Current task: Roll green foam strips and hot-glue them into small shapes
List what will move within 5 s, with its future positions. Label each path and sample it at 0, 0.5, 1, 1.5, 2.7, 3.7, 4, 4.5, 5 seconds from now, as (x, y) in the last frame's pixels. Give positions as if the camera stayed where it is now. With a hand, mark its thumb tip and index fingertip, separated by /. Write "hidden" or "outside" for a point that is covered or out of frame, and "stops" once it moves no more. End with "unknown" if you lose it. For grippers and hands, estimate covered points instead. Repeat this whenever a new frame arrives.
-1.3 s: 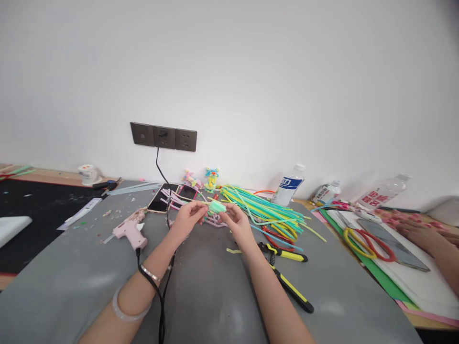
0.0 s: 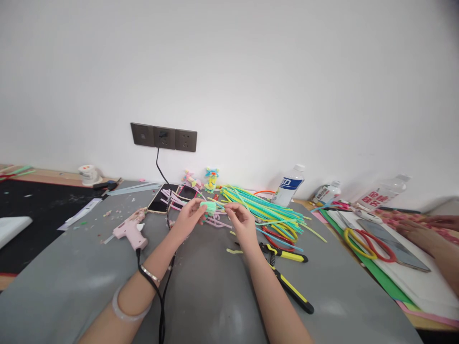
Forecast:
right hand: (226, 209)/(225, 208) (224, 210)/(227, 213) (232, 207)/(234, 211) (234, 210)/(237, 215) (229, 209)/(232, 212) (232, 206)/(233, 209) (242, 203)/(237, 213) (221, 211)/(221, 201) (218, 216)/(219, 211)

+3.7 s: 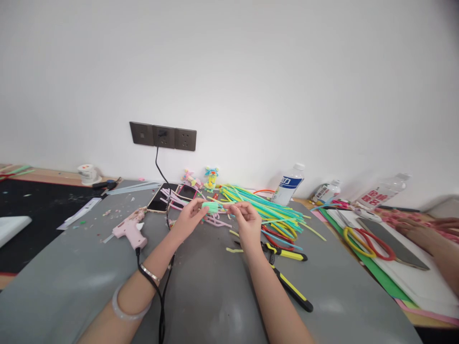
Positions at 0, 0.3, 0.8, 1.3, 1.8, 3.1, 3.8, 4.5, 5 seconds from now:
pink hot glue gun: (130, 229) (130, 229) (130, 229) (130, 229) (130, 229) (130, 230) (150, 194) (246, 217) (236, 219)
right hand: (232, 205)/(232, 208) (241, 202)/(236, 212) (221, 210)/(221, 200) (218, 215)/(219, 210) (219, 215)/(220, 211) (136, 246)/(141, 231) (149, 210)/(155, 190) (243, 225)/(233, 223) (235, 229)/(227, 233)

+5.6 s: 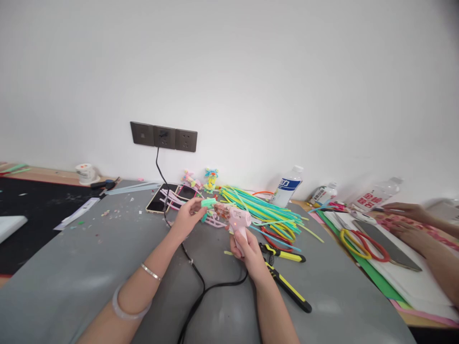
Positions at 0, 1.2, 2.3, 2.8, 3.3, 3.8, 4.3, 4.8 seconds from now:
mint green rolled craft piece: (209, 204) (207, 203) (210, 205) (214, 212) (216, 216) (214, 208) (216, 209) (216, 211)
pink hot glue gun: (237, 220) (238, 221) (242, 197) (111, 232) (117, 237) stops
right hand: (235, 231)/(227, 233) (236, 232)/(227, 232) (234, 209)/(230, 201) (118, 251)/(132, 219) (203, 208)/(195, 207) (220, 216)/(221, 202) (222, 215)/(223, 207) (221, 216)/(224, 210)

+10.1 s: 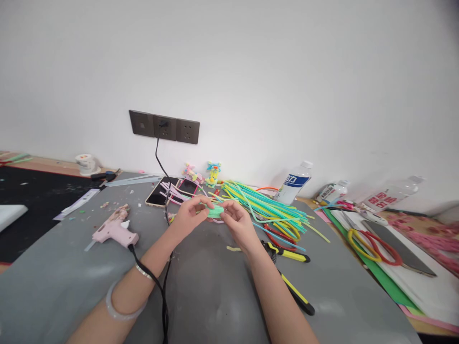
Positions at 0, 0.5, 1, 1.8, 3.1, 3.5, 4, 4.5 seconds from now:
left hand: (213, 212)/(212, 210) (213, 213)/(213, 211) (213, 213)/(213, 212) (212, 214)/(212, 212) (212, 215)/(213, 212) (215, 211)/(213, 196) (214, 208)/(213, 198) (217, 213)/(212, 204)
right hand: (220, 212)/(221, 208) (219, 213)/(221, 209) (219, 213)/(221, 209) (220, 213)/(221, 209) (220, 213)/(221, 209) (222, 211)/(225, 206) (217, 214)/(223, 208) (240, 200)/(239, 193)

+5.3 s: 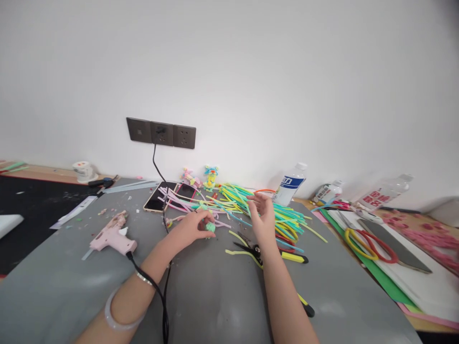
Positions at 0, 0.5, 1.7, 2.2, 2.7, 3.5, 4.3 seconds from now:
teal pipe cleaner: hidden hidden (261, 203) (278, 190) (244, 193) (236, 215) (228, 221)
left hand: (215, 236)/(214, 225) (213, 218)/(210, 222) (203, 206)/(199, 213) (203, 205)/(204, 212) (210, 214)/(211, 215) (215, 218)/(211, 225) (201, 200)/(202, 206)
right hand: (250, 200)/(254, 196) (239, 213)/(235, 211) (250, 204)/(248, 203) (269, 188)/(263, 187) (239, 197)/(230, 197) (217, 208)/(213, 208) (211, 211)/(208, 215)

